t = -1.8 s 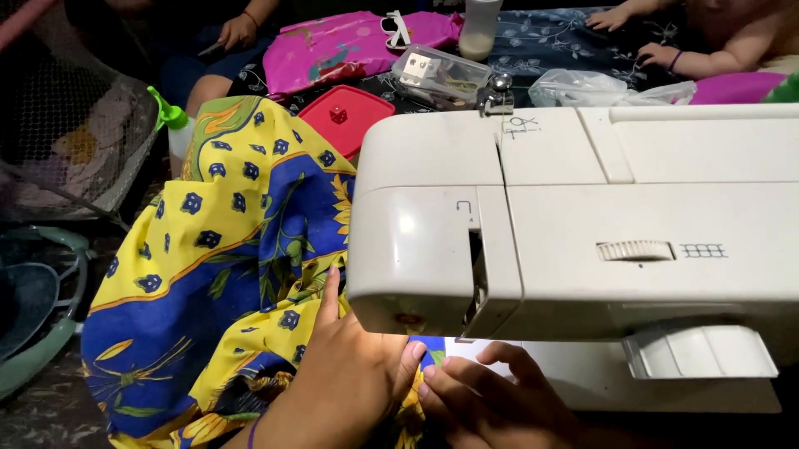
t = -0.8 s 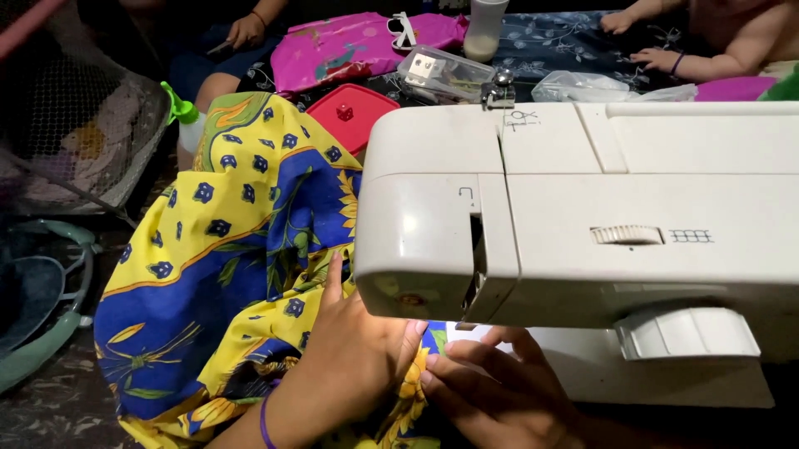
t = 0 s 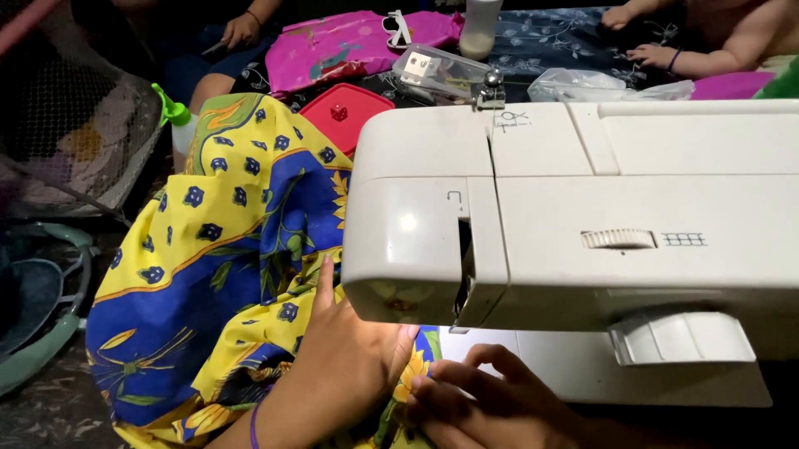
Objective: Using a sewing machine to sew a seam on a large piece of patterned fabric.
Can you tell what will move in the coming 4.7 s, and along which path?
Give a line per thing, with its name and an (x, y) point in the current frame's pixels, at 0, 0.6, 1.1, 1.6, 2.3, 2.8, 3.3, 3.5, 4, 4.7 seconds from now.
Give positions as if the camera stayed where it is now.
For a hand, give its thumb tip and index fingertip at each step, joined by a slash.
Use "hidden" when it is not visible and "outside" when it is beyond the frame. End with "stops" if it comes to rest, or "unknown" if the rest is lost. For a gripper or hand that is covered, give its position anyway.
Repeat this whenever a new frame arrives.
left hand: (412, 323)/(430, 294) (419, 327)/(421, 320) (417, 329)/(423, 328) (420, 327)/(405, 350) (417, 321)/(395, 331) (414, 316)/(390, 329) (408, 312)/(393, 317) (405, 313)/(396, 313) (402, 309)/(399, 307) (393, 303)/(403, 288)
right hand: (434, 411)/(408, 401) (459, 381)/(428, 389) (460, 379)/(426, 381) (453, 392)/(417, 390) (432, 406)/(411, 390) (429, 409)/(408, 395) (430, 413)/(406, 397) (430, 414)/(407, 397) (433, 415)/(410, 404) (445, 411)/(416, 386)

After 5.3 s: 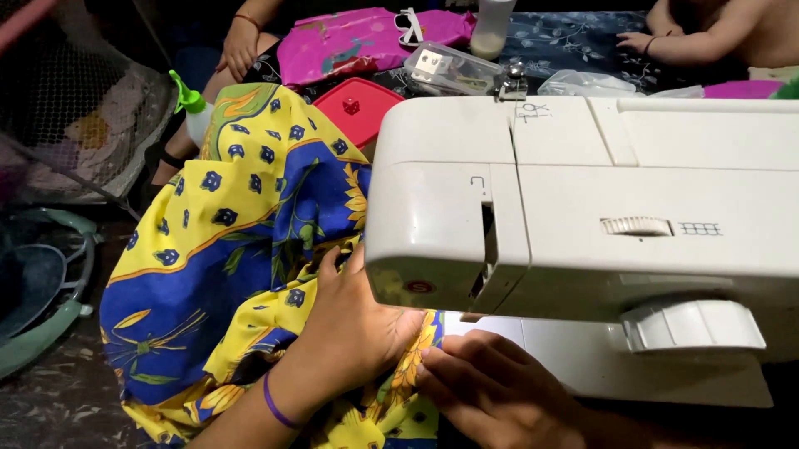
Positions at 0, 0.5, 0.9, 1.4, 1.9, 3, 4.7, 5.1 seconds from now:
yellow and blue patterned fabric: (255, 267) (254, 272) (256, 275) (257, 276) (256, 277) (267, 364) (276, 379) (264, 338)
left hand: (417, 307)/(428, 304) (410, 304)/(406, 296) (411, 300)/(408, 280) (425, 294)/(417, 270) (418, 294)/(416, 256) outside outside (435, 384)/(423, 359)
right hand: (448, 399)/(419, 372) (451, 399)/(421, 369) (452, 386)/(422, 365) (445, 381)/(424, 356) (442, 400)/(414, 375) outside outside (495, 439)/(449, 410)

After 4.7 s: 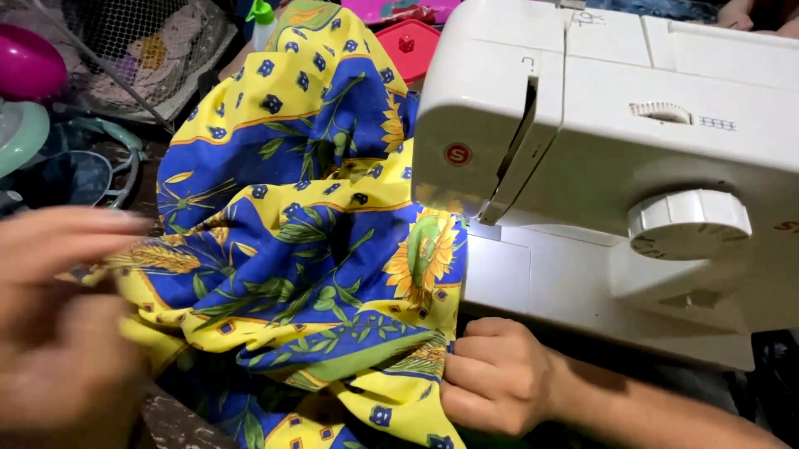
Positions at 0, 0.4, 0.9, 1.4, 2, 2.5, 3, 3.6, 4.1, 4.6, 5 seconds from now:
yellow and blue patterned fabric: (306, 231) (298, 206) (295, 186) (291, 167) (290, 156) (292, 156) (290, 158) stops
left hand: (135, 292)/(151, 249) (440, 279)/(432, 261) (456, 240)/(454, 210) (442, 219)/(458, 202) (437, 234)/(451, 229) (439, 233)/(450, 233) (439, 232)/(449, 235) (439, 230)/(438, 237) (442, 226)/(423, 246) (442, 227)/(420, 247) (444, 224)/(416, 245)
right hand: (434, 397)/(455, 390) (483, 337)/(447, 304) (455, 302)/(434, 284) (437, 315)/(418, 293) (445, 311)/(423, 300) (438, 304)/(425, 292) (438, 308)/(419, 287) (445, 306)/(424, 291) (444, 304)/(423, 288) (446, 314)/(424, 293) (444, 308)/(420, 289)

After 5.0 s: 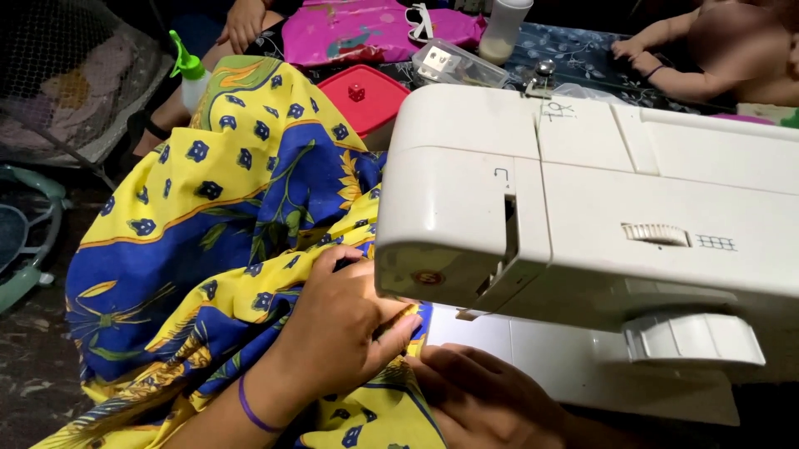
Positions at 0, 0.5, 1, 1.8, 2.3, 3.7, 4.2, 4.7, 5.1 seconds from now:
left hand: (418, 314)/(389, 336) (422, 318)/(393, 340) (417, 311)/(393, 335) (414, 303)/(393, 324) (407, 299)/(383, 319) (399, 329)/(409, 311) (394, 308)/(393, 312) (402, 312)/(393, 314) (399, 307)/(390, 317)
right hand: (427, 410)/(397, 385) (424, 400)/(400, 380) (423, 409)/(398, 383) (421, 414)/(405, 389) (420, 409)/(406, 391) (431, 407)/(411, 372) (428, 413)/(402, 370) stops

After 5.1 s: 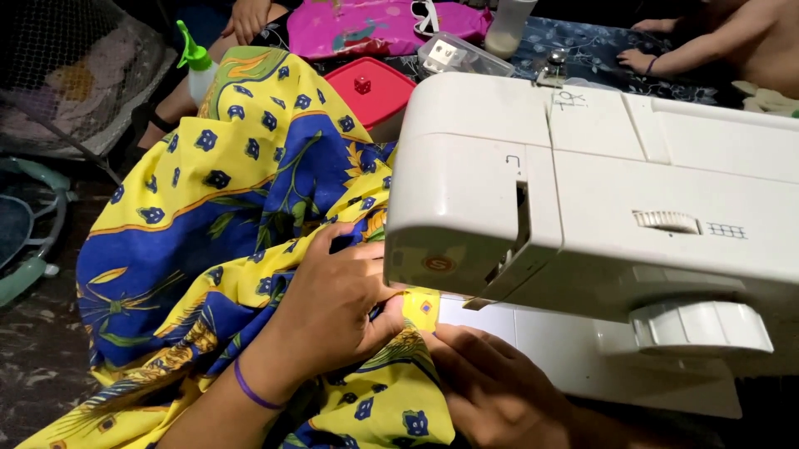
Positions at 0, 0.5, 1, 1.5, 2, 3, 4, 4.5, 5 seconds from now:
yellow and blue patterned fabric: (238, 252) (240, 251) (240, 252) (239, 252) (239, 253) (243, 269) (249, 338) (246, 361) (224, 429)
left hand: (405, 297)/(396, 307) (402, 291)/(388, 307) (398, 287)/(379, 299) (394, 286)/(375, 297) (392, 289)/(386, 287) (389, 387)/(392, 339) outside outside outside
right hand: (433, 393)/(408, 361) (435, 392)/(407, 357) (438, 387)/(412, 348) (443, 379)/(414, 343) (441, 379)/(414, 335) (438, 386)/(431, 335) (446, 387)/(436, 358) outside/(417, 419) outside

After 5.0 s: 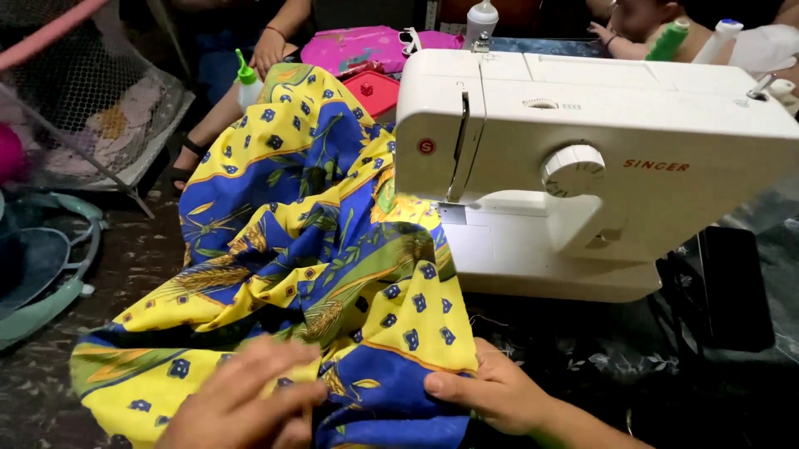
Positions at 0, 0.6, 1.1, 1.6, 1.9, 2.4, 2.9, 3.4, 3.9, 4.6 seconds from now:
yellow and blue patterned fabric: (306, 268) (325, 260) (323, 262) (322, 277) (328, 274) (305, 258) (316, 250) (286, 226) (295, 196) (301, 169)
left hand: (305, 395)/(310, 343) (186, 254)/(190, 239) (225, 290)/(204, 285) (251, 365)/(233, 373) (247, 352)/(226, 350) (74, 251)/(71, 259) (252, 227)/(276, 204) (421, 208)/(406, 213) (427, 221)/(429, 193) (427, 219)/(414, 204)
right hand: (430, 379)/(399, 342) (437, 391)/(411, 370) (453, 391)/(428, 384) (456, 401)/(435, 384) (488, 354)/(468, 324) (430, 428)/(444, 429) (471, 296)/(470, 268) (437, 275)/(421, 257) (434, 264)/(420, 248) (425, 268)/(416, 258)

